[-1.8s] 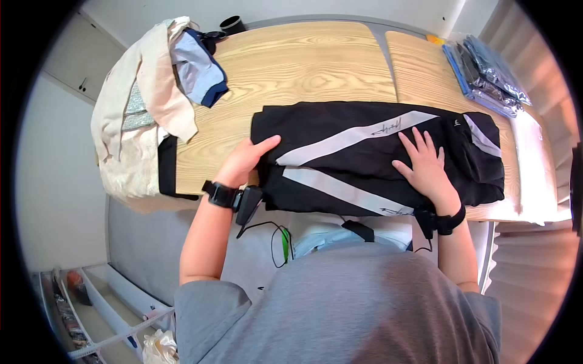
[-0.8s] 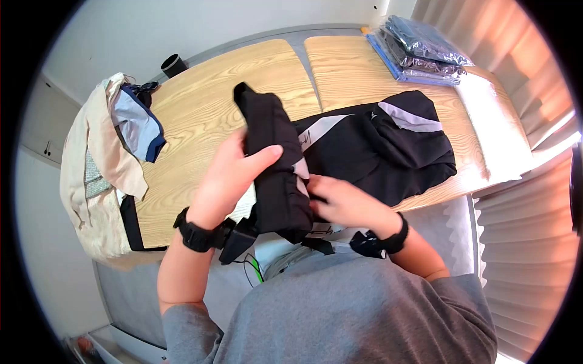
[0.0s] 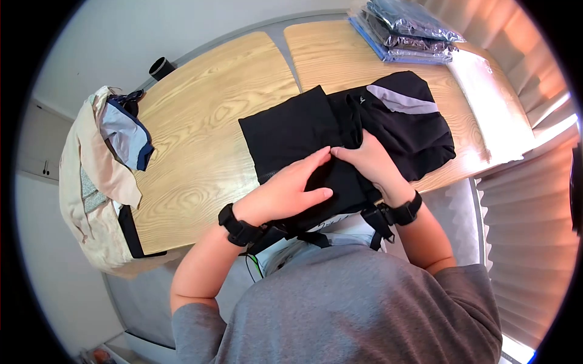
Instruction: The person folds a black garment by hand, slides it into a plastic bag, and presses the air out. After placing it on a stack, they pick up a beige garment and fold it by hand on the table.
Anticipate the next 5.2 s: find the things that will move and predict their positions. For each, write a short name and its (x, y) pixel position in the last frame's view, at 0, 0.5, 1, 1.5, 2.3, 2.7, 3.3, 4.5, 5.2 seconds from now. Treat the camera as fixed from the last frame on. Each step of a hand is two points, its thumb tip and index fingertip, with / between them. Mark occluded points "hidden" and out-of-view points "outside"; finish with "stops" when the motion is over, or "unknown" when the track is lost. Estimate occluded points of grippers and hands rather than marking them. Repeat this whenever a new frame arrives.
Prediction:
black jacket with grey stripes: (342, 146) (346, 147) (328, 155) (383, 114) (378, 122) (362, 120) (279, 157) (257, 171) (265, 174)
left hand: (326, 187)/(327, 144) (272, 165)/(260, 162) (259, 166)/(266, 151) (384, 63)/(384, 71) (364, 122)/(368, 109) (318, 116)/(304, 103) (166, 193)/(201, 171) (234, 232)/(216, 202) (249, 222)/(244, 193)
right hand: (334, 145)/(334, 132) (347, 155)/(365, 111) (334, 169)/(336, 135) (370, 131)/(349, 120) (436, 126)/(430, 116) (416, 107)/(410, 96) (229, 216)/(203, 185) (240, 153)/(237, 145) (255, 157)/(258, 149)

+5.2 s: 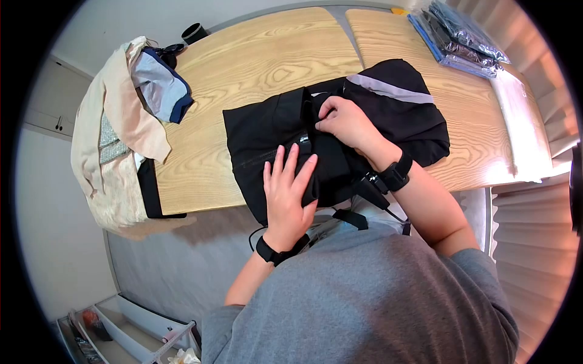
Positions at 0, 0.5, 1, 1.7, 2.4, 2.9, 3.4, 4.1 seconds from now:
black jacket with grey stripes: (332, 141) (334, 139) (334, 134) (333, 137) (336, 133) (345, 131) (349, 137) (404, 107)
left hand: (309, 188)/(316, 155) (307, 168)/(292, 124) unknown
right hand: (320, 123)/(323, 116) (317, 122)/(323, 115) (327, 126)/(342, 101) (305, 126)/(326, 94) (301, 110)/(320, 102) (325, 137)/(321, 111) (332, 150)/(330, 127) (409, 106)/(390, 96)

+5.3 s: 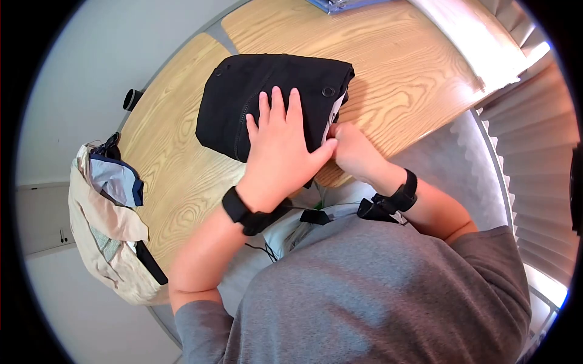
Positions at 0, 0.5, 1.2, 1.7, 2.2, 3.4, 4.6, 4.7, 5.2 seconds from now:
black jacket with grey stripes: (271, 107) (272, 107) (266, 110) (266, 115) (272, 114) (300, 92) (299, 99) stops
left hand: (334, 142)/(295, 90) (304, 105)/(290, 80) (314, 133)/(309, 103) (285, 146)/(276, 96) (266, 127)/(259, 87) (247, 166)/(258, 163) (304, 173)/(305, 120) stops
right hand: (317, 144)/(313, 144) (306, 163)/(312, 158) (335, 85)/(343, 85) (310, 95)/(309, 66) (295, 124)/(280, 96) (356, 66)/(339, 61) (459, 40)/(463, 41) (463, 38)/(465, 40) (467, 34)/(467, 36)

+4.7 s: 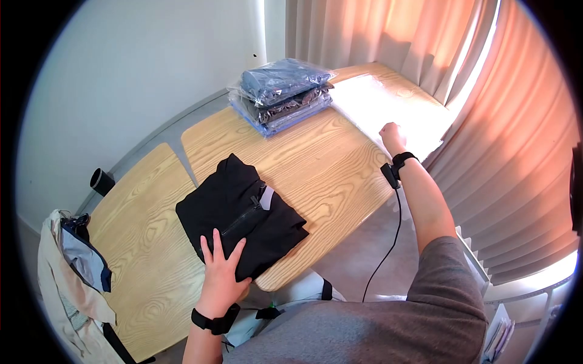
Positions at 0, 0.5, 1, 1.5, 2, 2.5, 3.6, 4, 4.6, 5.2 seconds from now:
black jacket with grey stripes: (241, 217) (241, 217) (241, 217) (241, 217) (241, 217) (245, 222) (280, 196) (279, 198) (293, 203) (240, 281)
clear plastic bag: hidden hidden (385, 78) (217, 231) (198, 256) (177, 278) (166, 259) (166, 259) (160, 259) (149, 248)
left hand: (248, 280)/(244, 239) (247, 281)/(242, 239) (246, 280)/(241, 240) (191, 300)/(169, 260) (167, 304)/(157, 290) (153, 319)/(143, 308) (301, 264)/(315, 221) unknown
right hand: (381, 130)/(384, 131) (384, 126)/(385, 127) (385, 95)/(380, 94) (188, 273)/(188, 264) (206, 211)/(210, 189) (239, 198)/(242, 199) (321, 192)/(311, 192) (306, 195)/(301, 195) (321, 202)/(302, 208) (251, 266)/(242, 279)

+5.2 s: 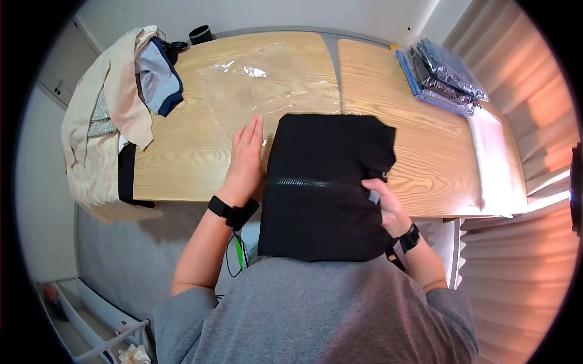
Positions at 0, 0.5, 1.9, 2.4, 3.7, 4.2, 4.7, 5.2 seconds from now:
black jacket with grey stripes: (325, 187) (320, 188) (293, 142) (273, 137) (245, 136) (239, 127) (232, 123) (212, 101)
clear plastic bag: (269, 96) (272, 94) (241, 108) (222, 115) (224, 105) (227, 100) (219, 105) (217, 114)
left hand: (254, 151)/(260, 116) (254, 149)/(256, 116) (250, 178)/(242, 186) (296, 208)/(293, 197) (278, 189)/(269, 174) (294, 178)/(286, 170) (296, 173)/(289, 157) (295, 174)/(285, 148)
right hand: (368, 179)/(349, 184) (358, 179)/(338, 181) (326, 143)/(309, 146) (302, 132)/(289, 136) (265, 150)/(256, 158) (248, 143)/(243, 157) (246, 132)/(239, 142) (228, 106)/(222, 116)

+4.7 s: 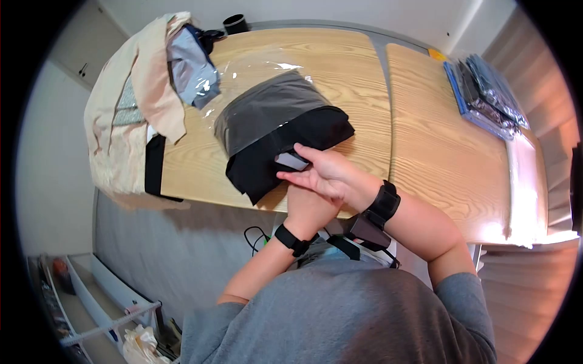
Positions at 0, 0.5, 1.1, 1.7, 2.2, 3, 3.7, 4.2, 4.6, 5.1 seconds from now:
black jacket with grey stripes: (280, 130) (255, 100) (302, 96) (297, 85) (295, 86) (297, 87) (300, 100) (303, 102) (307, 133) (306, 135)
clear plastic bag: (266, 107) (261, 116) (308, 121) (307, 115) (305, 113) (307, 111) (310, 132) (311, 133) (312, 168) (308, 162)
left hand: (343, 189)/(337, 170) (342, 191)/(334, 162) (337, 211)/(331, 182) (336, 219)/(329, 187) (336, 221)/(329, 190) (338, 219)/(332, 186) (260, 208)/(260, 200) (259, 146)/(254, 160) (244, 190)/(241, 196) (248, 208)/(268, 189)
right hand: (295, 140)/(285, 149) (273, 107)/(265, 116) (323, 107)/(313, 113) (306, 105)/(300, 104) (269, 106)/(274, 83) (291, 87)/(301, 66) (391, 140)/(393, 156) (364, 126)/(370, 128) (389, 172)/(386, 162) (383, 190)/(359, 173)

